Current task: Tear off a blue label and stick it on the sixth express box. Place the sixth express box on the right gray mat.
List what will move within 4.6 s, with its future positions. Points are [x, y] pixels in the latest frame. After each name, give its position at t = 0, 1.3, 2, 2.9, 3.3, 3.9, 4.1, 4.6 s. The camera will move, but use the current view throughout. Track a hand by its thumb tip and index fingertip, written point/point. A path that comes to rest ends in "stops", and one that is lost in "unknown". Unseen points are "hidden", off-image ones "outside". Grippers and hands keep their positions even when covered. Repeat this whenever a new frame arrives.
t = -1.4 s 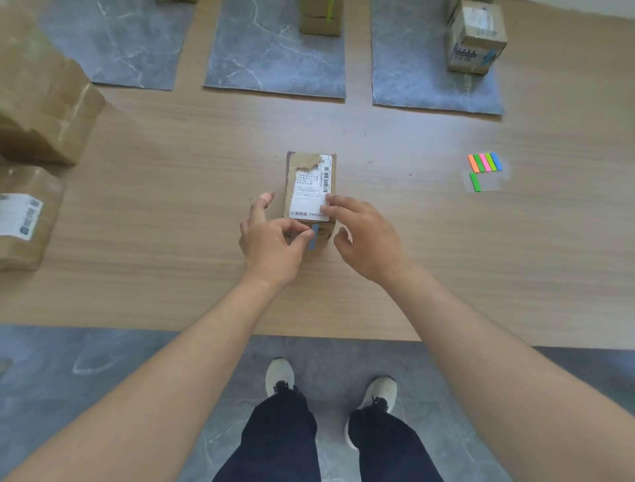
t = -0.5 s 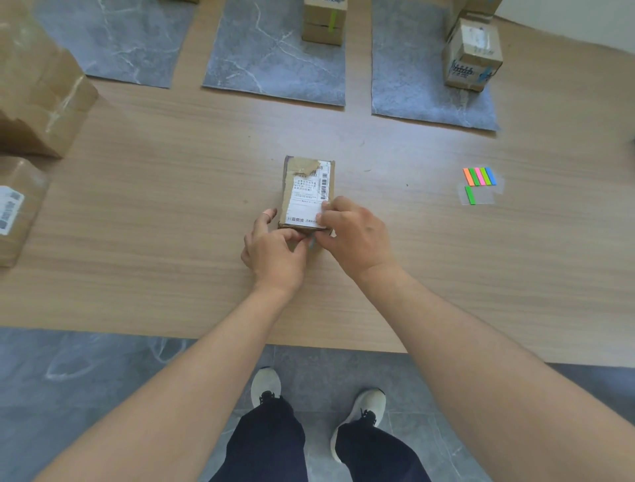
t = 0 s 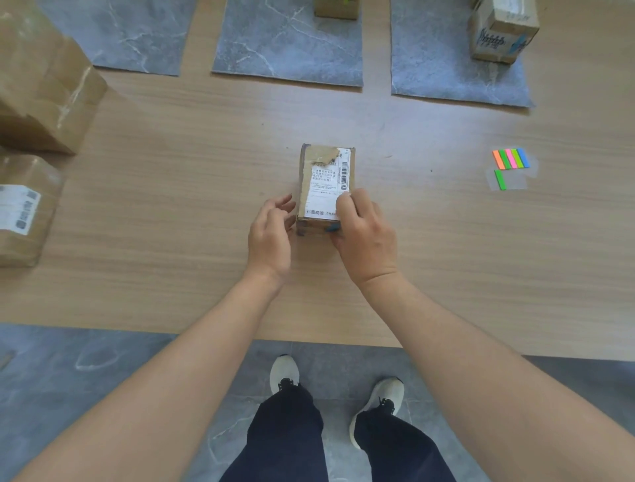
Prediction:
small cardboard box with torn white shipping label: [326, 187] outside outside outside outside outside stops
blue sticky label: [332, 228] outside outside outside outside outside outside hidden
right hand: [352, 234]/[348, 214] outside outside outside outside outside outside outside

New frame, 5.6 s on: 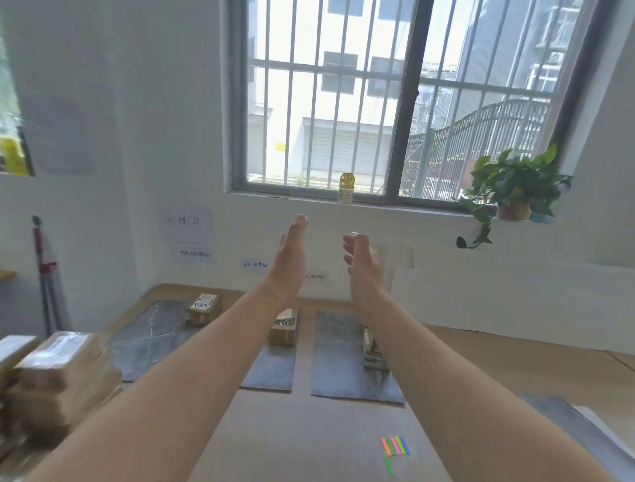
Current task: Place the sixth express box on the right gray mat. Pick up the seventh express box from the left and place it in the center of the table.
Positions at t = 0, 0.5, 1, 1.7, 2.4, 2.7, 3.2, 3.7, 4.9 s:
flat taped cardboard box with white barcode label: hidden outside outside outside outside outside outside outside [54, 470]
left hand: [305, 215]/[307, 218] [193, 277]/[208, 276] outside/[13, 301] outside outside outside outside/[11, 460] outside/[8, 467] [47, 426]/[51, 447]
right hand: [352, 238]/[342, 237] [266, 295]/[252, 298] [87, 310]/[79, 315] outside [10, 418]/[3, 428] [20, 449]/[9, 464] [15, 466]/outside [19, 467]/outside [83, 460]/[55, 473]

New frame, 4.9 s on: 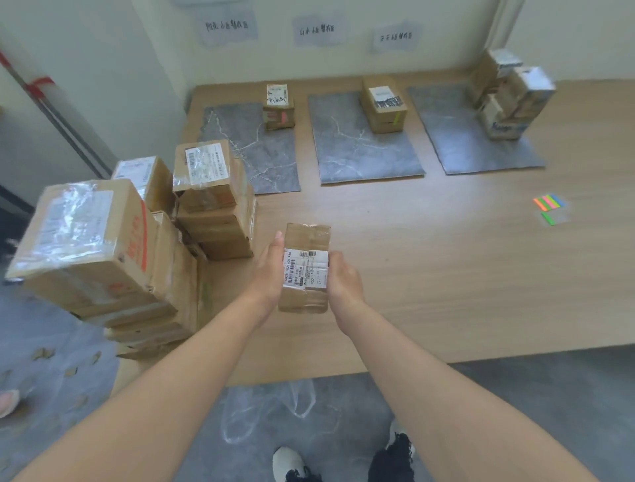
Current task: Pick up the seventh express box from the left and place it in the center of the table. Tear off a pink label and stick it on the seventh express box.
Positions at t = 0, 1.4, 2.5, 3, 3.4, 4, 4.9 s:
flat taped cardboard box with white barcode label: [306, 268] [422, 259] [428, 244] stops
left hand: [280, 235]/[302, 251] [411, 225]/[413, 235] [413, 209]/[415, 220] [465, 187]/[465, 195] [515, 188]/[515, 198] [560, 190]/[552, 200] [539, 217]/[534, 211]
right hand: [333, 256]/[313, 270] [465, 244]/[441, 251] [464, 223]/[443, 233] [521, 218]/[501, 226] [564, 219]/[547, 218] [586, 212]/[571, 211] [550, 212]/[552, 212]

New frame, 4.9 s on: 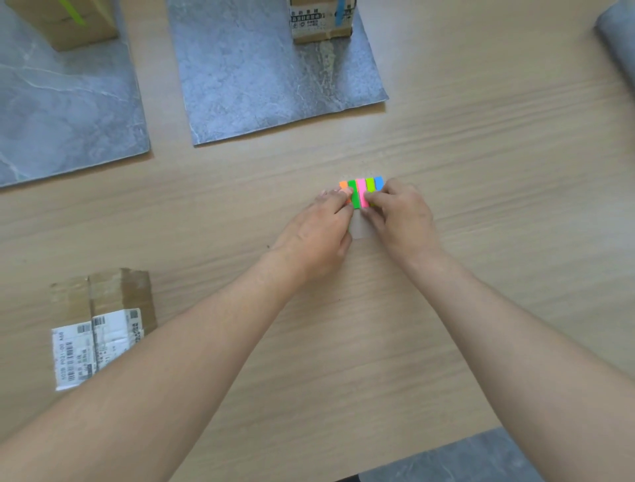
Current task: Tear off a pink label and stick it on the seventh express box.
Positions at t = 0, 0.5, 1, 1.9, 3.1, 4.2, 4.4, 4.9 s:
flat taped cardboard box with white barcode label: [101, 326] [101, 326] [101, 326] [101, 326] [101, 326] [107, 329] [105, 327] [112, 317]
pink sticky label: [362, 193] [362, 193] [357, 198] [357, 194] [212, 277] [123, 426] [124, 418] [124, 417]
left hand: [338, 231]/[342, 211] [331, 230]/[343, 214] [331, 230]/[342, 214] [345, 234]/[350, 211] [207, 277]/[206, 280] [112, 430]/[116, 426] [112, 421]/[118, 419] [111, 412]/[119, 416]
right hand: [368, 210]/[372, 207] [366, 205]/[370, 205] [360, 202]/[362, 204] [363, 187]/[362, 190] [238, 282]/[235, 271] [144, 426]/[102, 401] [125, 432]/[112, 417] [119, 410]/[124, 402]

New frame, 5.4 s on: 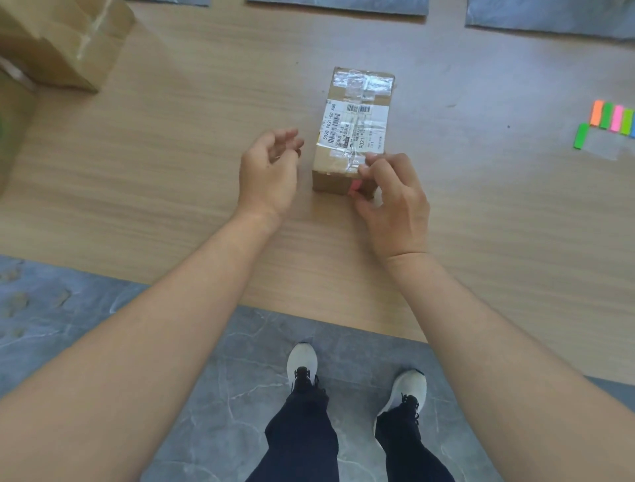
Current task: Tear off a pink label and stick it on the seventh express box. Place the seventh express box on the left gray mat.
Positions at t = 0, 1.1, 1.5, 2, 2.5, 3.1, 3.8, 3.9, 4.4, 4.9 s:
flat taped cardboard box with white barcode label: [354, 129] outside hidden outside outside outside outside outside stops
pink sticky label: [355, 186] outside hidden outside outside outside outside outside stops
left hand: [288, 162]/[297, 142] outside unknown
right hand: [363, 188]/[367, 177] outside unknown

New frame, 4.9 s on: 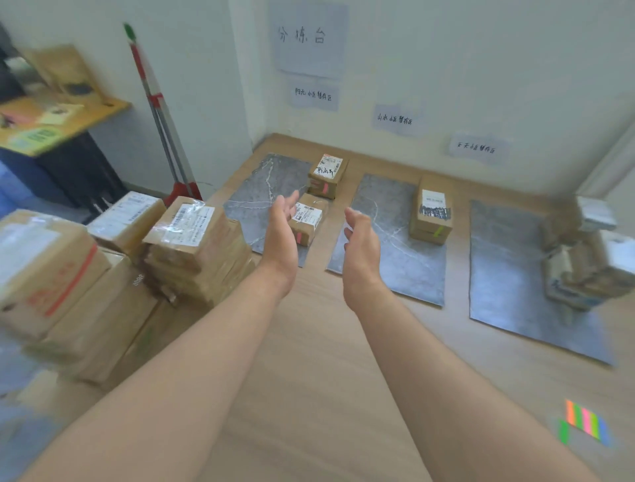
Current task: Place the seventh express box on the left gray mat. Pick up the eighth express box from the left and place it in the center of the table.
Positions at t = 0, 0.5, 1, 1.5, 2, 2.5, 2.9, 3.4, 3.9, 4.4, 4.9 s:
taped cardboard box with red print: [42, 270] [42, 270] [42, 270] [42, 270] [42, 270] [25, 270] [21, 261] [16, 243] [104, 228] [396, 315] outside
left hand: [280, 199]/[303, 189] [250, 194]/[299, 157] outside/[61, 123] outside outside outside outside outside outside unknown
right hand: [351, 217]/[341, 212] [437, 223]/[394, 194] [206, 297]/[226, 200] outside outside outside/[6, 276] outside outside [26, 255]/[36, 257] unknown

